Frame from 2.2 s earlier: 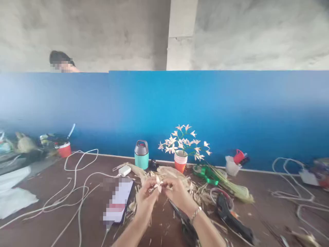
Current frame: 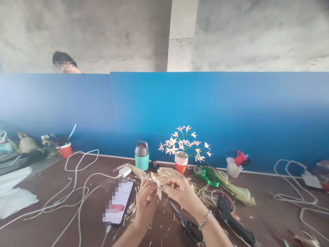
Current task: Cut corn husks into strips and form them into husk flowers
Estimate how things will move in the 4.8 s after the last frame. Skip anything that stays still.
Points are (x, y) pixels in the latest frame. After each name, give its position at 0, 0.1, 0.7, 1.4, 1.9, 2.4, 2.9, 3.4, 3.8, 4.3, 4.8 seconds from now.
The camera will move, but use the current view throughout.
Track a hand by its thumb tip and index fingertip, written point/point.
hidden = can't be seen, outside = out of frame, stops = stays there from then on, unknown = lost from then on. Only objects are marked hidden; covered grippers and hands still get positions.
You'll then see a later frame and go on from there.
small corn husk flower: (159, 188) (159, 188) (157, 187) (156, 187) (157, 187) (157, 188) (161, 190) (163, 194) (162, 192) (161, 195) (163, 198)
left hand: (156, 191)/(160, 192) (156, 191)/(160, 192) (154, 188)/(158, 189) (154, 190)/(158, 190) (153, 189)/(157, 189) (154, 189)/(158, 190) (162, 190)/(164, 195) (164, 193)/(166, 194) (161, 193)/(164, 195) (158, 192)/(162, 196) (161, 194)/(163, 202)
right hand: (164, 186)/(164, 193) (165, 186)/(164, 193) (163, 190)/(162, 187) (161, 188)/(160, 194) (163, 182)/(165, 187) (162, 185)/(164, 192) (167, 181)/(162, 175) (169, 189)/(170, 195) (166, 187)/(167, 193) (166, 188)/(167, 192) unknown

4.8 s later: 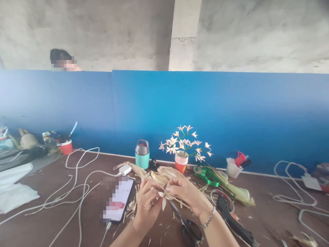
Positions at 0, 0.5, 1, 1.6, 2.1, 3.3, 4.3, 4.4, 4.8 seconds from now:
small corn husk flower: (163, 196) (161, 191) (159, 187) (162, 183) (161, 182) (164, 191) stops
black hot glue gun: (229, 219) (229, 219) (229, 219) (229, 219) (229, 219) (181, 207) stops
left hand: (161, 192)/(163, 201) (159, 190)/(160, 198) (157, 188)/(158, 195) (161, 186)/(160, 189) (165, 188)/(164, 190) (166, 190)/(165, 196) stops

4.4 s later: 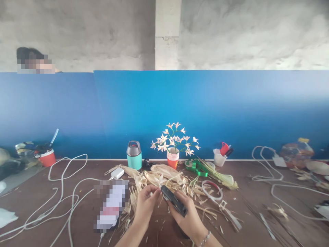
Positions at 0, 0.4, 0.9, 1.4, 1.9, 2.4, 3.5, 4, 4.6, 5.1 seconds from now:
black hot glue gun: (174, 201) (174, 201) (174, 202) (175, 202) (176, 201) (177, 201) (176, 202) (176, 200) (174, 211) (171, 214)
right hand: (168, 203)/(168, 203) (169, 203)/(168, 203) (170, 204)/(169, 205) (171, 204)/(170, 206) (173, 205)/(172, 208) (171, 203)/(171, 205) (172, 205)/(172, 208) (174, 204)/(174, 206) (177, 211)/(171, 202) (178, 215)/(171, 207)

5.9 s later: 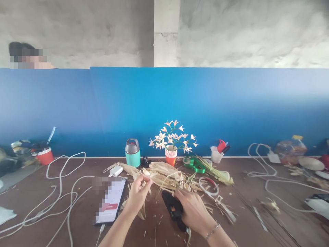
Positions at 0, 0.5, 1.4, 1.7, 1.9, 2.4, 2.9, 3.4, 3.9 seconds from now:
small corn husk flower: (148, 177) (149, 177) (154, 182) (154, 181) (156, 180) (154, 182) (152, 179) (154, 181) (156, 182)
black hot glue gun: (174, 208) (171, 209) (189, 183) (212, 199) (214, 201) stops
left hand: (151, 180)/(149, 185) (152, 181)/(150, 185) (155, 183)/(151, 185) (154, 182)/(149, 184) (154, 182)/(151, 182) (153, 181)/(150, 182) (153, 179)/(150, 185) (156, 180)/(154, 187) (156, 180)/(156, 188)
right hand: (178, 206)/(175, 202) (176, 208)/(173, 204) (187, 190)/(188, 187) (219, 207)/(216, 203) (189, 190)/(186, 191) (162, 181)/(161, 180) (165, 174)/(162, 174) (166, 175)/(160, 178) (167, 175)/(163, 179)

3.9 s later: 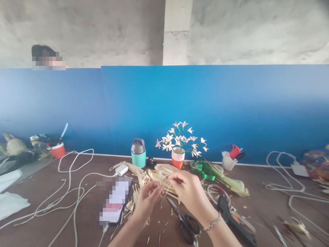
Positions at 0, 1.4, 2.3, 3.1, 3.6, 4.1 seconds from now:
small corn husk flower: (161, 187) (164, 189) (164, 190) (160, 183) (157, 178) (156, 178)
left hand: (162, 185)/(162, 193) (165, 192)/(162, 198) (165, 193)/(162, 199) (157, 186)/(160, 189) (159, 185)/(161, 188) (160, 185)/(162, 189)
right hand: (174, 180)/(169, 184) (171, 183)/(166, 188) (171, 183)/(168, 189) (175, 184)/(173, 184) (210, 191)/(209, 195) (237, 220)/(232, 216)

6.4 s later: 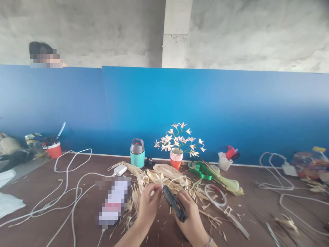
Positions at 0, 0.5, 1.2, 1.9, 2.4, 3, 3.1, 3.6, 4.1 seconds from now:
small corn husk flower: (160, 182) (160, 182) (148, 179) (146, 169) (147, 170) (152, 174) (153, 174) (155, 175) (157, 177)
black hot glue gun: (174, 204) (175, 204) (197, 207) (222, 211) stops
left hand: (161, 187)/(164, 192) (161, 187)/(163, 191) (163, 193)/(165, 198) (149, 177)/(151, 180) (151, 178)/(151, 180) (156, 182)/(156, 183) (156, 182)/(156, 183) (155, 181)/(156, 183) (158, 183)/(158, 185)

